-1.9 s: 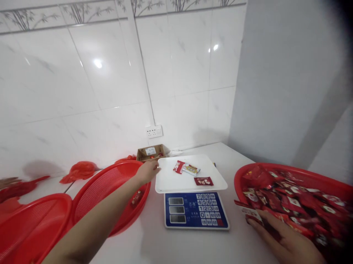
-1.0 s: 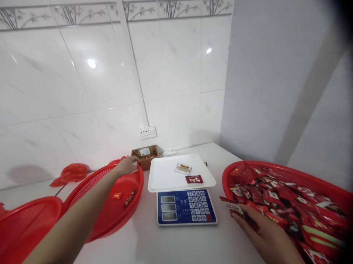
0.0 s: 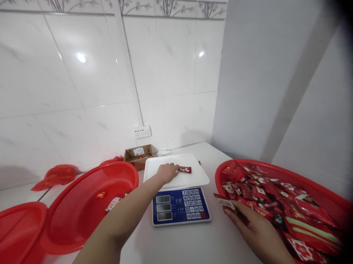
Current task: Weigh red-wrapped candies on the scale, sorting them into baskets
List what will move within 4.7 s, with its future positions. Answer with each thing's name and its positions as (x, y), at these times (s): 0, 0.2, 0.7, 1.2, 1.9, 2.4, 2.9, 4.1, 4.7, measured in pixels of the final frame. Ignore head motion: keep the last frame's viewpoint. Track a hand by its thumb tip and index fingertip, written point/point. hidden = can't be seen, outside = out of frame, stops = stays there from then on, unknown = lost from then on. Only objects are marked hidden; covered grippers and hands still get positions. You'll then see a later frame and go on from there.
white and gold candy packet: (178, 168) (178, 168) (178, 167) (150, 175) (109, 187) stops
dark red candy packet: (185, 169) (184, 169) (183, 167) (157, 176) (122, 188) stops
white and red packet with round logo: (226, 202) (224, 202) (226, 203) (226, 204) (190, 212) (172, 218) (176, 232) (183, 236) (184, 240)
plain red packet: (233, 172) (233, 172) (233, 172) (233, 172) (233, 172) (233, 172) hidden (169, 166) (169, 166)
right hand: (226, 209)/(222, 201) (225, 209)/(222, 202) (226, 209)/(222, 203) (227, 211)/(225, 203) (246, 211)/(239, 203) (264, 192)/(254, 183) unknown

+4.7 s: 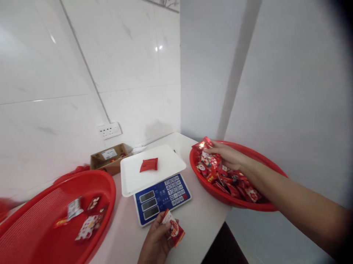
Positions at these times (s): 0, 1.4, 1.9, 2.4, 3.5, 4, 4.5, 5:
white and red packet with round logo: (173, 228) (169, 226) (172, 229) (162, 170) stops
large red cartoon packet: (203, 145) (142, 176) stops
left hand: (171, 221)/(166, 213) (168, 222)/(165, 214) (173, 222)/(172, 217) (172, 219)/(171, 219) (174, 222)/(174, 220) (185, 234)/(183, 229) stops
right hand: (203, 151)/(200, 144) (148, 180)/(143, 175) (169, 204)/(168, 205) (163, 163)/(163, 164) (205, 160)/(199, 153) unknown

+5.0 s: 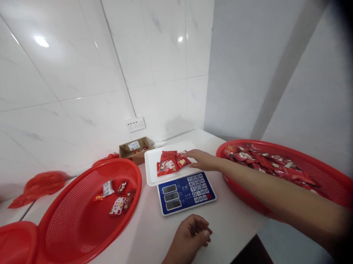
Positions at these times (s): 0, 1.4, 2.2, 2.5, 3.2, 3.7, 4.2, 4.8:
red packet with yellow label: (183, 161) (204, 160) hidden hidden hidden hidden hidden hidden
small red candy with pale lettering: hidden hidden hidden (209, 150) (176, 161) (176, 161) (176, 161) (177, 152)
left hand: (212, 233)/(207, 226) (211, 234)/(208, 226) (211, 231)/(209, 226) (215, 236)/(209, 228) (217, 245)/(215, 233) (207, 234)/(205, 225) (182, 190)/(184, 183) (181, 156)/(179, 150)
right hand: (190, 166)/(182, 158) (193, 155)/(189, 152) (279, 166)/(269, 152) (207, 157)/(205, 150) (222, 184)/(214, 169) (226, 190)/(221, 175) stops

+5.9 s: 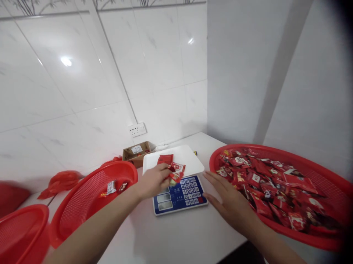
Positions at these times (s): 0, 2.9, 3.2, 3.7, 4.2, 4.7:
small red candy with white label: hidden (214, 141) (170, 168) (168, 174) stops
left hand: (168, 179)/(173, 175) (162, 230)/(166, 225) (160, 228)/(164, 226) (162, 232)/(167, 228) (162, 232)/(168, 229) (162, 229)/(166, 227)
right hand: (205, 192)/(201, 174) (216, 144)/(216, 146) (174, 164)/(173, 161) (173, 159)/(170, 155) (190, 181)/(186, 170) (224, 189)/(224, 175)

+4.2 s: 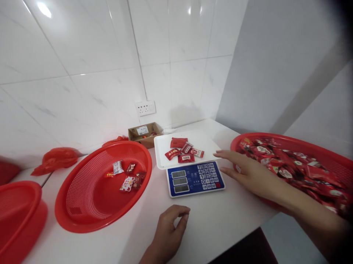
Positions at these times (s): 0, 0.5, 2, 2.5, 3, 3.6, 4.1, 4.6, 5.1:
white and red packet with round logo: (197, 153) (197, 153) (197, 153) (197, 153) (197, 153) (197, 153) (197, 153) (197, 153) (192, 141)
small red candy with pale lettering: (173, 153) (173, 153) (173, 153) (173, 153) (173, 153) (156, 156) (142, 158) hidden hidden
red plastic basket: (104, 186) (104, 186) hidden outside (38, 214) stops
right hand: (222, 166)/(213, 154) (253, 176)/(249, 162) (245, 186)/(239, 170) stops

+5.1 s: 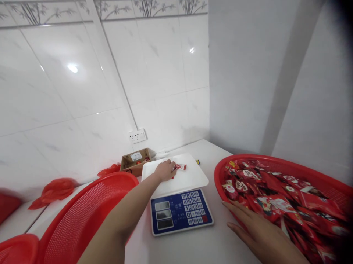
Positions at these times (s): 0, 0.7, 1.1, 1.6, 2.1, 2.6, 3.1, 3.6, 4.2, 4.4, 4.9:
white and red packet with round logo: (180, 167) (161, 164) (147, 181) (128, 203) stops
plain red packet: hidden (152, 179) (135, 193) (110, 212) stops
red packet with pale yellow stripes: hidden hidden hidden hidden (190, 213) (170, 208) (169, 177) stops
tiny red candy: hidden hidden hidden hidden hidden hidden hidden hidden (229, 157) (193, 164) (164, 164)
dark red candy with white mark: hidden hidden hidden hidden hidden hidden hidden hidden (235, 160) (196, 173) (182, 178)
shiny red and gold candy: hidden hidden hidden hidden hidden hidden hidden hidden hidden (203, 182) (193, 193)
left hand: (176, 171)/(175, 166) (158, 169)/(158, 168) unknown
right hand: (229, 223)/(223, 204) (230, 221)/(223, 203) (236, 209)/(228, 192) (264, 196)/(261, 189) (185, 186)/(177, 202) (158, 205)/(164, 211) (222, 169)/(217, 156) (246, 196)/(239, 177) (224, 167)/(226, 157) (193, 177)/(191, 165) (164, 167)/(161, 164)

